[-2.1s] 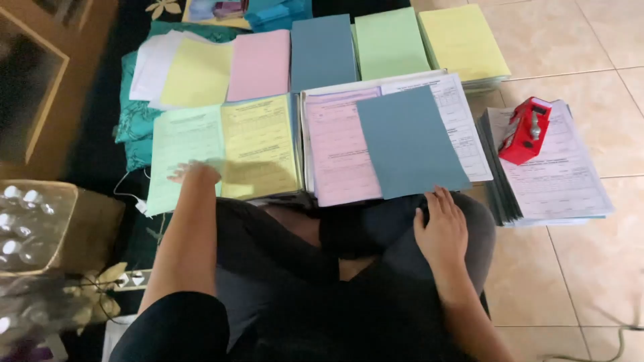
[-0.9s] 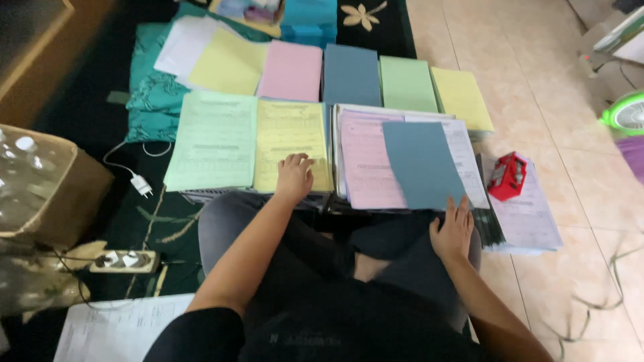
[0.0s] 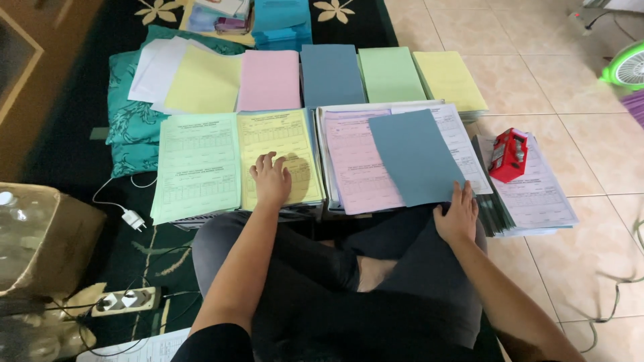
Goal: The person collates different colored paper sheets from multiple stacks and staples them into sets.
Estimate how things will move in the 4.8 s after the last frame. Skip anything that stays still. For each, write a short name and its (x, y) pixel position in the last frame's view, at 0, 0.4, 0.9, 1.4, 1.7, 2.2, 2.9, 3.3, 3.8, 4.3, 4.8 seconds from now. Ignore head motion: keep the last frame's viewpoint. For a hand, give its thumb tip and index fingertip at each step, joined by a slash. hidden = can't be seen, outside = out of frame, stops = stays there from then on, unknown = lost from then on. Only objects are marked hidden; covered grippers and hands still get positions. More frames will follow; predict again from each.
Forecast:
blue sheet with collated colored forms: (416, 157) (416, 157) (417, 155) (414, 148) (435, 147) (443, 155) (435, 148) (432, 135) (356, 160) (351, 163) (274, 156)
left hand: (285, 170)/(284, 160) (285, 171)/(284, 161) (289, 170)/(288, 161) (305, 192)/(309, 182) (418, 204)/(421, 196) (435, 210)/(421, 205) (403, 321)/(373, 312) (394, 243)/(394, 243) (349, 224)/(341, 216) (334, 205)/(330, 201) (264, 234)/(250, 224)
right hand: (439, 206)/(456, 182) (439, 205)/(454, 184) (437, 202)/(449, 185) (442, 193)/(452, 180) (456, 187)/(462, 186) (480, 190)/(463, 178) (458, 190)/(448, 181) (475, 166)/(481, 159) (374, 190)/(369, 192) (382, 208)/(375, 198) (280, 183)/(269, 183)

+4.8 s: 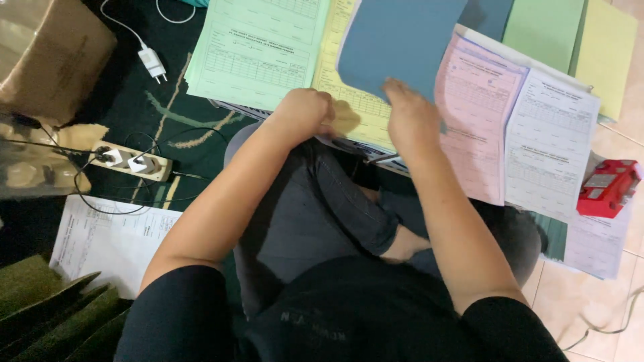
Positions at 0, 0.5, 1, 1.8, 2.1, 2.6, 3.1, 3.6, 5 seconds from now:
blue sheet with collated colored forms: (401, 42) (371, 53) (372, 61) (364, 18) (264, 28) (349, 33) (472, 105) (571, 163) (496, 128)
left hand: (333, 138)/(322, 117) (330, 132)/(322, 121) (329, 122)/(325, 125) (239, 116)/(237, 85) (223, 102)/(222, 92) (403, 141)/(409, 120) (512, 212)/(509, 202) (509, 212)/(504, 203) (439, 199)/(438, 187)
right hand: (400, 98)/(383, 87) (376, 121)/(363, 108) (361, 124)/(359, 113) (380, 48)/(380, 29) (266, 86)/(265, 79) (412, 62)/(397, 64) unknown

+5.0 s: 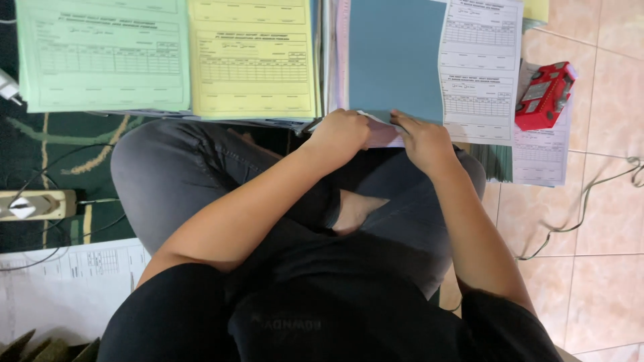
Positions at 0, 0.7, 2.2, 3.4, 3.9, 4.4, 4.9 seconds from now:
blue sheet with collated colored forms: (395, 55) (409, 38) outside (545, 73) (506, 87) (510, 90) (523, 90)
left hand: (361, 147)/(356, 135) (259, 109)/(246, 85) (120, 138)/(102, 105) (468, 143)/(460, 143) (458, 154)/(448, 141) (464, 150)/(456, 147) (507, 132)/(500, 133)
right hand: (403, 130)/(392, 120) (438, 70)/(442, 59) (175, 31)/(160, 16) (586, 87)/(575, 94) (506, 137)/(492, 130) (504, 142)/(492, 128) (505, 143)/(497, 125)

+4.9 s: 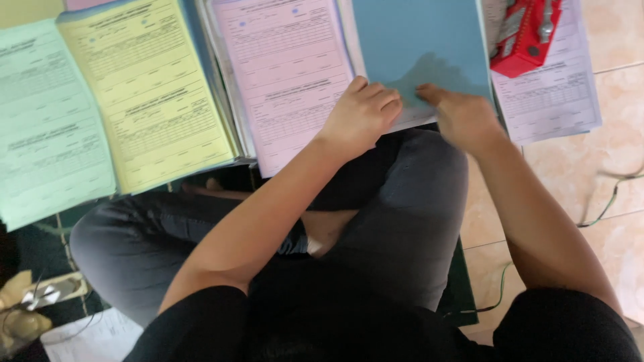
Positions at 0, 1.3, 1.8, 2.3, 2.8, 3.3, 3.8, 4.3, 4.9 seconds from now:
blue sheet with collated colored forms: (421, 45) (286, 76) (282, 81) (282, 80) (280, 77) (212, 49) (141, 94) (24, 98) (56, 112)
left hand: (400, 106)/(394, 108) (285, 171)/(275, 164) (275, 162)/(270, 162) (269, 152)/(269, 163) (275, 148)/(267, 152) (167, 173)/(153, 158) (151, 169)/(153, 169) (85, 210)/(62, 190) (25, 187)/(17, 177)
right hand: (439, 107)/(422, 89) (318, 154)/(306, 134) (312, 158)/(305, 137) (307, 167)/(303, 135) (312, 155)/(307, 135) (252, 74)/(243, 54) (184, 160)/(178, 139) (37, 95)/outside (96, 119)/(120, 124)

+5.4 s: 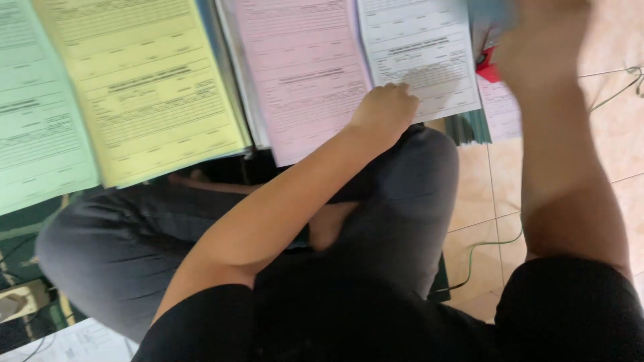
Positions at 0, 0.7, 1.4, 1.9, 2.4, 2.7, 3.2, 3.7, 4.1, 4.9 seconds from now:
blue sheet with collated colored forms: (208, 54) (423, 36) (297, 52) (141, 20) (123, 51) (16, 58) (32, 87) (515, 25) (444, 54) (345, 53)
left hand: (404, 118)/(399, 110) (427, 79)/(425, 82) (289, 133)/(291, 124) (177, 158)/(163, 151) (123, 140)/(120, 132) (52, 207)/(27, 178) outside (411, 122)/(410, 121) (417, 127)/(408, 127) (329, 157)/(321, 151)

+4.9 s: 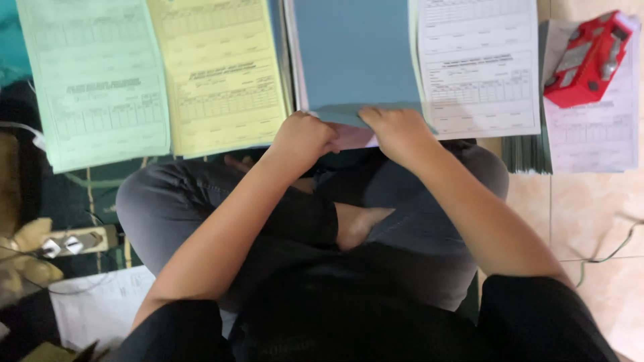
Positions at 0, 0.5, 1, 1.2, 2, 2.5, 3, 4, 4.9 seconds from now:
left hand: (335, 152)/(328, 145) (338, 152)/(326, 146) (336, 143)/(330, 140) (334, 144)/(329, 141) (331, 157)/(327, 139) (322, 157)/(328, 139) (319, 146)/(322, 133) (322, 149)/(321, 160) (322, 147)/(329, 147)
right hand: (376, 117)/(363, 111) (376, 127)/(365, 114) (367, 144)/(361, 121) (366, 147)/(361, 121) (380, 131)/(375, 115) (385, 128)/(386, 116) stops

